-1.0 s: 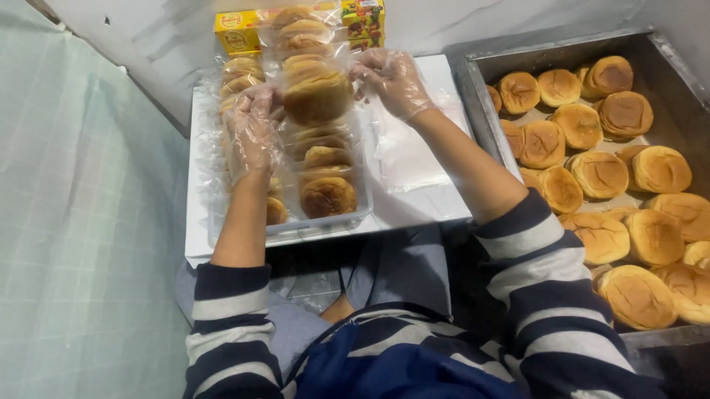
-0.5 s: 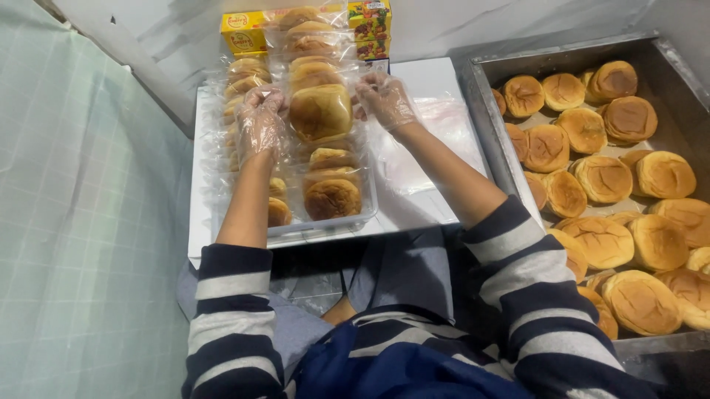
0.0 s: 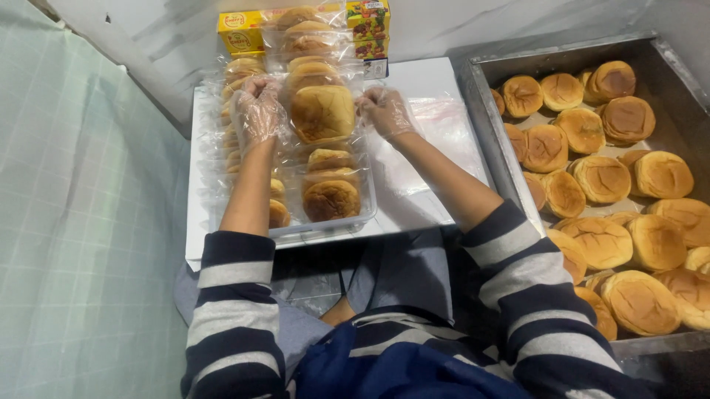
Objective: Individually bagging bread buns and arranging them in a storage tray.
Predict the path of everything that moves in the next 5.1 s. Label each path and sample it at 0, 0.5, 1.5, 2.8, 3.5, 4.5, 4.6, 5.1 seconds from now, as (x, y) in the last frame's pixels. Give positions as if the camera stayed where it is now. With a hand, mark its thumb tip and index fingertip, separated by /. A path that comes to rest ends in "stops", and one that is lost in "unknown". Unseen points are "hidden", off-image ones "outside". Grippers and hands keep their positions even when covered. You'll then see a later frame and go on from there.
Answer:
bread bun in a clear bag: (323, 113) (323, 115) (323, 118) (343, 129) stops
empty clear plastic bag: (424, 147) (424, 147) (424, 147) (424, 147) (437, 151) (444, 154) (446, 153) (457, 154)
left hand: (275, 84)/(277, 84) (270, 93)/(276, 92) (249, 68)/(276, 91) (443, 199)/(437, 181) (452, 197)/(438, 180) (439, 185)/(427, 185) (439, 179)/(432, 182) (456, 187)/(455, 192)
right hand: (357, 101)/(356, 108) (364, 88)/(362, 94) (363, 70)/(359, 77) (485, 172)/(489, 158) (487, 161)/(494, 150) (493, 159)/(497, 151) (492, 161)/(494, 156) (522, 141)/(497, 150)

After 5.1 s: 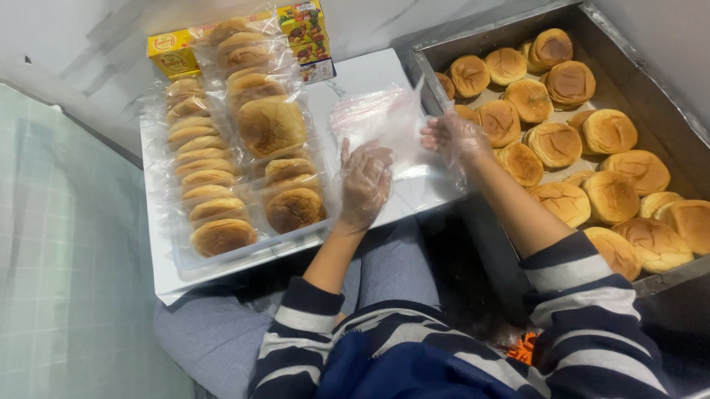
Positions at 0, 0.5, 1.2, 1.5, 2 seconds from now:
empty clear plastic bag: (397, 133) (391, 142) (388, 143) (386, 143) (383, 146)
left hand: (389, 164)/(390, 169) (377, 182)/(375, 174) (350, 160)/(358, 140) (349, 162)/(360, 141) (336, 162)/(352, 147)
right hand: (449, 109)/(429, 122) (427, 141)/(429, 137) (416, 147)/(422, 144) (413, 141)/(414, 137) (406, 143)/(403, 143)

